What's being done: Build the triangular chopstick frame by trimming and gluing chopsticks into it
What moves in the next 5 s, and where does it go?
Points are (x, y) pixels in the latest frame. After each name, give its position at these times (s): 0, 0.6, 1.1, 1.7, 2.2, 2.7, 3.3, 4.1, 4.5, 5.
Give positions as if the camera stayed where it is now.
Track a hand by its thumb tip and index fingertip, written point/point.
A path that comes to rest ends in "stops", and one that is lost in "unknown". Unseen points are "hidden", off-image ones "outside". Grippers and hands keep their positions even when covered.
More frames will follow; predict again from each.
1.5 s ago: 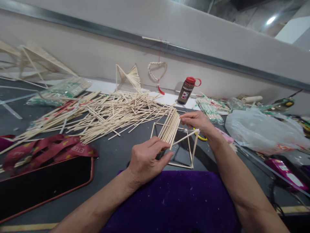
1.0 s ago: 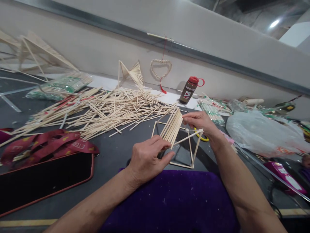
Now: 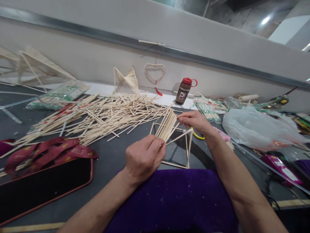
single wooden chopstick: (171, 133) (167, 113) (179, 172) (176, 176) (174, 175) (184, 156) (186, 162) (189, 164) (188, 163) (187, 159)
scissors with yellow and red handles: (198, 135) (198, 135) (198, 135) (196, 125) (201, 115) (266, 137) (218, 193) (210, 187) (207, 181) (206, 178)
left hand: (163, 145)/(163, 146) (140, 128)/(138, 127) (180, 157)/(182, 160) (183, 151)/(181, 153) (183, 155)/(183, 156) (184, 156)/(184, 155) (190, 165)/(187, 163) (189, 170)/(188, 169) (189, 170)/(187, 166) (187, 165)/(186, 165)
right hand: (179, 120)/(176, 120) (202, 106)/(195, 100) (182, 181)/(176, 179) (200, 128)/(199, 126) (206, 118)/(210, 109) (240, 158)/(248, 128) (216, 222)/(211, 177) (206, 201)/(203, 171) (208, 189)/(199, 168) (200, 190)/(197, 162)

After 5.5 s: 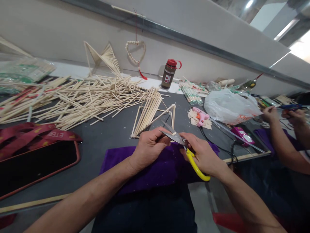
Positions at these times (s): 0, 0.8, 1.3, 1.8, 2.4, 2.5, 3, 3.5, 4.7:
single wooden chopstick: (171, 135) (172, 134) (174, 136) (173, 134) (176, 138) (175, 139) (175, 135) (176, 139) (177, 141)
left hand: (168, 139)/(173, 139) (169, 137)/(172, 138) (171, 141)/(173, 149) (170, 138)/(172, 139) (173, 142)/(174, 149) (173, 142)/(174, 150) (172, 139)/(173, 141) (174, 142)/(173, 153) (174, 144)/(177, 152)

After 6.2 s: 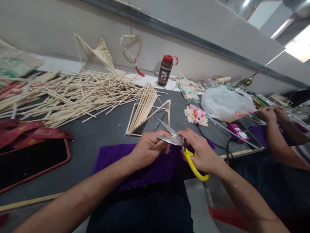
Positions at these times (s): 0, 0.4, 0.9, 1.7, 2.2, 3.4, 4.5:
single wooden chopstick: (172, 137) (172, 136) (174, 138) (173, 137) (173, 138) (176, 137) (180, 137)
scissors with yellow and red handles: (184, 145) (184, 143) (184, 146) (184, 144) (185, 146) (186, 146) (189, 148)
left hand: (172, 140)/(171, 147) (172, 141)/(171, 142) (171, 141)/(170, 151) (171, 142)/(172, 146) (171, 142)/(170, 153) (169, 143)/(172, 150) (177, 144)/(179, 144)
right hand: (185, 152)/(176, 137) (182, 151)/(176, 135) (177, 158)/(175, 136) (179, 153)/(177, 134) (177, 159)/(176, 134) (182, 153)/(178, 136) (189, 156)/(182, 139)

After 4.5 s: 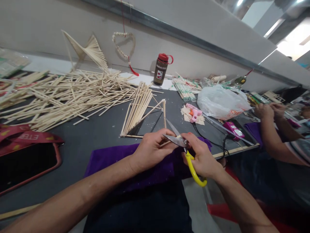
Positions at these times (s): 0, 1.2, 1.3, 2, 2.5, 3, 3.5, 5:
single wooden chopstick: (176, 138) (174, 140) (174, 141) (177, 138) (176, 139) (177, 144) (178, 143) (151, 133)
scissors with yellow and red handles: (186, 148) (184, 149) (184, 150) (187, 147) (185, 148) (186, 152) (189, 152) (173, 105)
left hand: (173, 145)/(176, 144) (168, 145)/(171, 154) (168, 145)/(171, 154) (174, 143)/(180, 145) (172, 144)/(172, 155) (175, 149)/(173, 162) (176, 150)/(176, 157) (160, 123)/(162, 123)
right hand: (186, 156)/(178, 139) (181, 157)/(176, 142) (184, 157)/(177, 141) (181, 155)/(180, 136) (177, 161)/(178, 136) (178, 163)/(177, 140) (189, 159)/(181, 142) (174, 105)/(178, 101)

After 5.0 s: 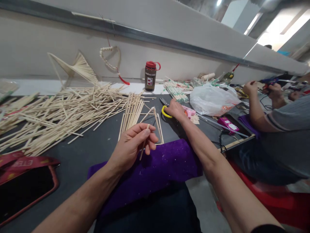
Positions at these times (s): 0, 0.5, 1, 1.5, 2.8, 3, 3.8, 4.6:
single wooden chopstick: (144, 142) (148, 143) (151, 140) (151, 140) (147, 145) (149, 145) (146, 102) (138, 117)
scissors with yellow and red handles: (167, 109) (176, 98) (169, 110) (169, 111) (165, 116) stops
left hand: (151, 131)/(154, 131) (157, 134)/(158, 133) (159, 137)/(159, 137) (159, 137)/(159, 136) (144, 130)/(148, 128) (140, 128)/(144, 126) (114, 123)/(117, 121) (132, 135)/(133, 131)
right hand: (167, 109)/(171, 105) (176, 97)/(176, 98) (169, 111)/(172, 107) (169, 113)/(172, 111) (186, 158)/(180, 154) unknown

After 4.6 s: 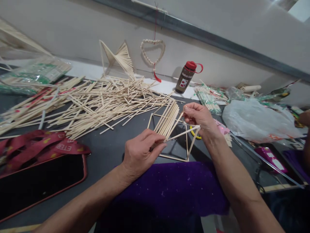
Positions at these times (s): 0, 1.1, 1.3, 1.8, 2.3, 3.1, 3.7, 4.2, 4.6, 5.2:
single wooden chopstick: (174, 126) (176, 125) (176, 126) (173, 124) (168, 123) (170, 124) (172, 125) stops
triangular chopstick frame: (172, 132) (174, 130) (174, 130) (171, 128) (167, 128) (169, 126) (170, 126) stops
pink hot glue gun: (221, 129) (221, 129) (221, 129) (221, 129) (221, 129) (221, 129) (218, 127) (219, 127) (220, 128) (275, 105)
left hand: (164, 145)/(166, 140) (167, 145)/(172, 140) (167, 145)/(171, 140) (162, 140)/(166, 136) (155, 137)/(158, 133) (157, 136)/(157, 132) (158, 135)/(157, 132) (158, 136)/(158, 133) (159, 136)/(159, 133) (160, 138)/(160, 134)
right hand: (183, 109)/(185, 110) (184, 113)/(179, 113) (184, 114)/(179, 113) (183, 115)/(179, 113) (181, 114)/(177, 114) (189, 112)/(184, 110) (218, 132)/(224, 128) (229, 132)/(228, 127) (221, 132)/(223, 137) (251, 116)/(253, 111)

